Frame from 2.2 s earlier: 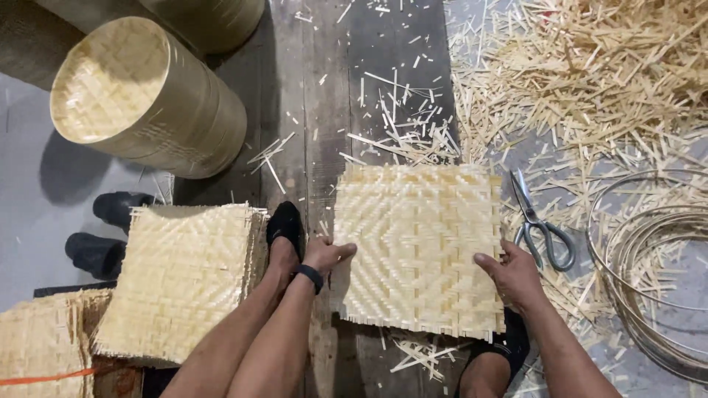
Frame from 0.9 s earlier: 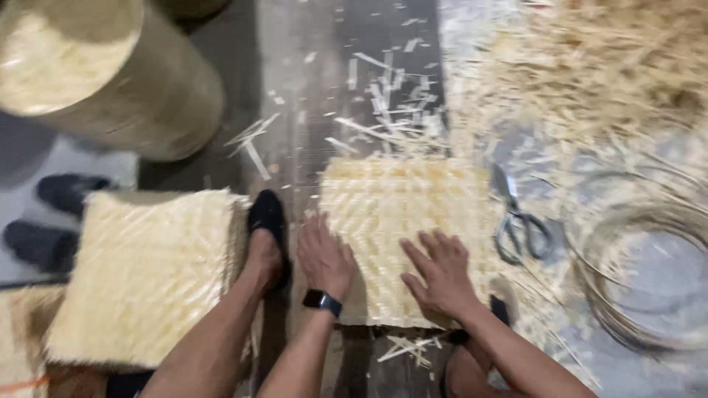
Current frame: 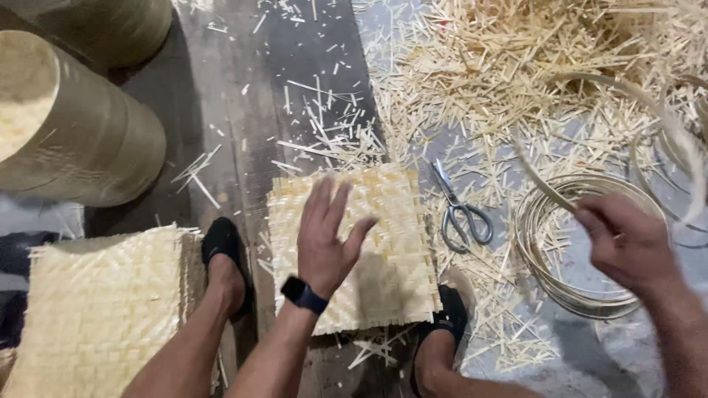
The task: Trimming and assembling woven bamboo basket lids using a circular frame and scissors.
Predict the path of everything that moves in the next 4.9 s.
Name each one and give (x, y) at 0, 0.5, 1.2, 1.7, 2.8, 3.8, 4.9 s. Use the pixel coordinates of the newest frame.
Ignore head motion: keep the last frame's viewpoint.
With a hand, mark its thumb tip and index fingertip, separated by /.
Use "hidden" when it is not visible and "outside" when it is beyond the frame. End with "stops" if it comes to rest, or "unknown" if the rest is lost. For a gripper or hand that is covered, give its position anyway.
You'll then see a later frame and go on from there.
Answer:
woven bamboo mat: (354, 249) (354, 249) (354, 249) (354, 249) (354, 249) (354, 214) (351, 224)
thin bamboo hoop: (614, 149) (403, 213) (379, 220) (347, 186) (362, 225) (364, 232) (358, 235)
left hand: (379, 231)/(351, 183) (257, 181)/(287, 194) (255, 184)/(273, 190) (230, 201)/(249, 195) (293, 240)/(288, 236) (336, 166)/(338, 164) (341, 163)/(334, 181)
right hand: (580, 214)/(581, 208) (489, 93)/(464, 128) (451, 151)/(446, 122) (422, 184)/(429, 161) (414, 213)/(421, 205) (336, 296)/(330, 262) (380, 166)/(385, 176)

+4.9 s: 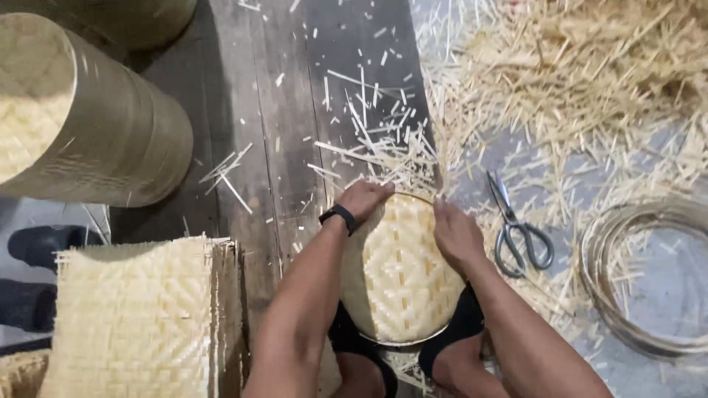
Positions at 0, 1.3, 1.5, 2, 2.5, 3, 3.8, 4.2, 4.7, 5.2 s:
woven bamboo mat: (400, 268) (397, 281) (397, 281) (417, 303) (399, 289) (404, 290) (402, 300) (401, 307) (392, 318) (392, 311)
thin bamboo hoop: (400, 268) (397, 284) (397, 284) (417, 291) (399, 293) (401, 290) (398, 300) (397, 305) (392, 316) (392, 311)
round wooden mold: hidden hidden hidden (423, 274) (402, 294) (402, 292) (400, 303) (400, 309) (397, 319) (397, 313)
large metal scissors: (514, 227) (514, 227) (514, 227) (514, 227) (509, 241) (504, 282) (462, 257) (461, 269) (470, 271) (482, 271)
left hand: (393, 193)/(381, 209) (292, 264)/(299, 267) (312, 265)/(320, 271) (279, 255)/(309, 247) (394, 261)/(344, 257) (446, 298)/(423, 261) (440, 317)/(422, 269) (431, 344)/(436, 290) (413, 350)/(433, 315) (436, 345)/(406, 289)
right hand: (441, 205)/(442, 212) (603, 273)/(595, 275) (520, 297)/(518, 286) (562, 266)/(524, 257) (511, 285)/(536, 267) (511, 323)/(520, 310) (479, 285)/(496, 273) (482, 291)/(499, 281) (491, 279)/(511, 271) (496, 294)/(505, 288)

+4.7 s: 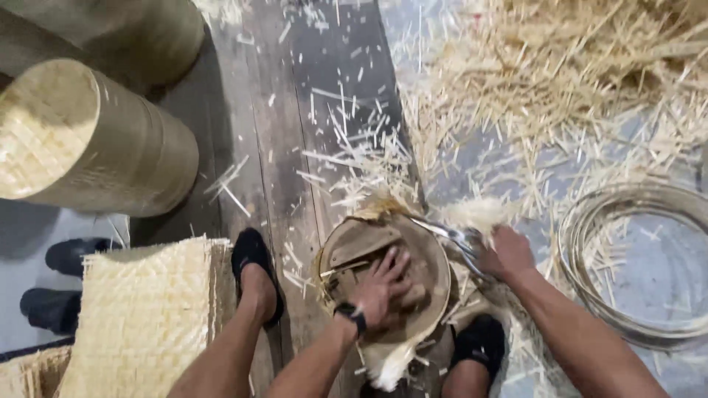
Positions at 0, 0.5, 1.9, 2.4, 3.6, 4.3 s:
woven bamboo mat: (385, 283) (385, 277) (376, 270) (383, 272) (383, 265) (384, 273)
thin bamboo hoop: (385, 281) (385, 277) (378, 270) (383, 272) (383, 265) (384, 273)
left hand: (401, 307)/(417, 273) (422, 301)/(394, 253) (420, 280)/(382, 237) (416, 297)/(400, 242) (424, 301)/(397, 255) (401, 320)/(404, 271)
right hand: (474, 241)/(494, 233) (481, 256)/(491, 252) (464, 252)/(488, 258) (458, 238)/(477, 231) (483, 248)/(489, 236) (484, 244)/(489, 236)

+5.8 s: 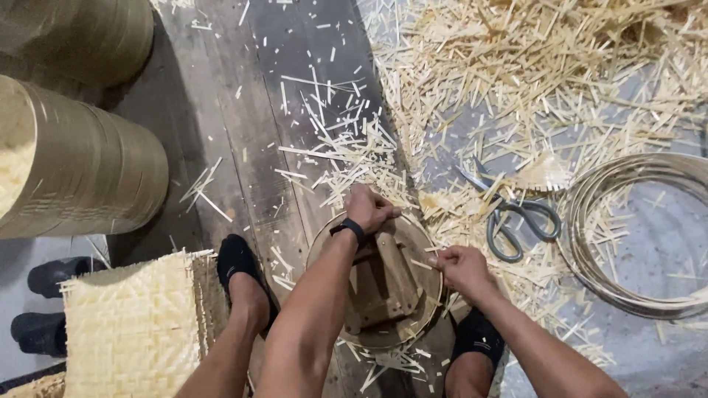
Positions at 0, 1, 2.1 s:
woven bamboo mat: (376, 279) (378, 266) (302, 245)
thin bamboo hoop: (376, 279) (378, 266) (302, 245)
round wooden mold: (378, 279) (381, 262) (470, 287)
left hand: (398, 209)/(389, 207) (338, 313)/(335, 315) (219, 247)/(228, 245)
right hand: (431, 259)/(437, 261) (438, 286)/(444, 289) (512, 299)/(482, 284)

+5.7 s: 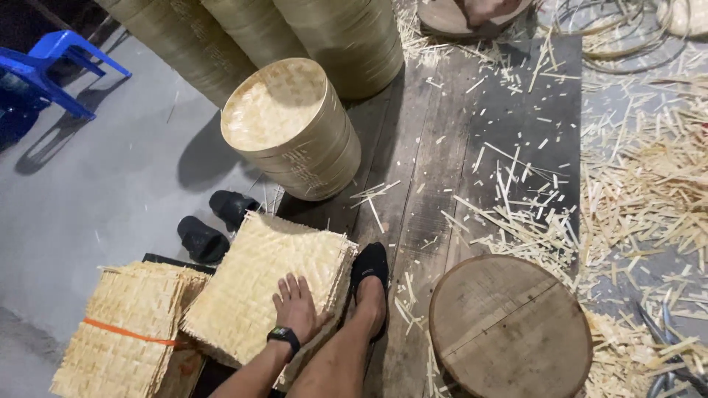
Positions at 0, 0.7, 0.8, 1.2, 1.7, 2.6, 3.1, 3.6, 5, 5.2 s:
woven bamboo mat: (269, 290) (262, 292) (259, 289) (485, 313) (508, 330) (560, 348) (502, 320) (495, 330) (516, 334) (516, 334)
left hand: (330, 305)/(300, 268) (262, 277)/(262, 277) (255, 273)/(253, 275) (463, 378)/(472, 377) (439, 296)/(406, 269) (524, 394)/(524, 392) (430, 298)/(416, 290) (431, 305)/(410, 289) (440, 270)/(441, 288) (447, 270)/(447, 291)
right hand: (571, 379)/(576, 375) (556, 397)/(561, 396) outside (631, 375)/(588, 358) (577, 361)/(590, 364) (500, 357)/(509, 329) (499, 354)/(509, 317) outside outside/(702, 379) (698, 332)/(675, 346)

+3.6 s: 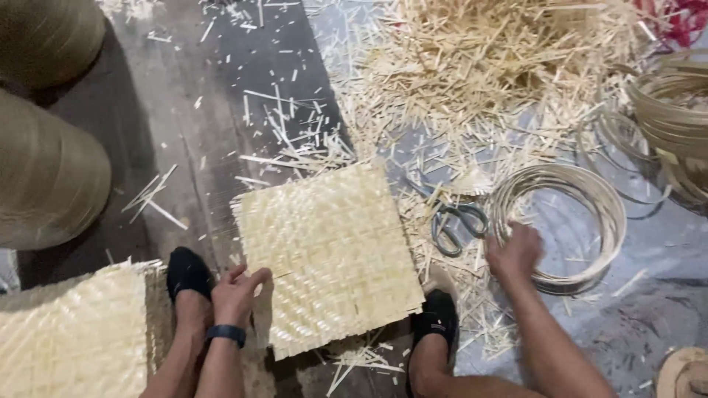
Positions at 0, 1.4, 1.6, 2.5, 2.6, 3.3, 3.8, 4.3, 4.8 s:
woven bamboo mat: (329, 258) (321, 254) (321, 254) (321, 254) (321, 254) (321, 254) (321, 254) (319, 233) (318, 229)
thin bamboo hoop: hidden (348, 249) (344, 254) (322, 237) (327, 243) (326, 243) (333, 240) (332, 240) (327, 238)
left hand: (265, 273)/(242, 271) (232, 239)/(241, 256) (237, 236)/(247, 256) (231, 249)/(239, 258) (241, 255)/(243, 262) (256, 260)/(249, 254) (263, 260)/(257, 256) (300, 179)/(299, 171) (300, 165)/(301, 173)
right hand: (484, 243)/(504, 227) (427, 181)/(434, 208) (415, 177)/(410, 195) (394, 212)/(392, 193) (389, 217)/(392, 201) (382, 217)/(387, 208) (389, 217)/(394, 210) (314, 320)/(301, 281) (318, 170)/(316, 167)

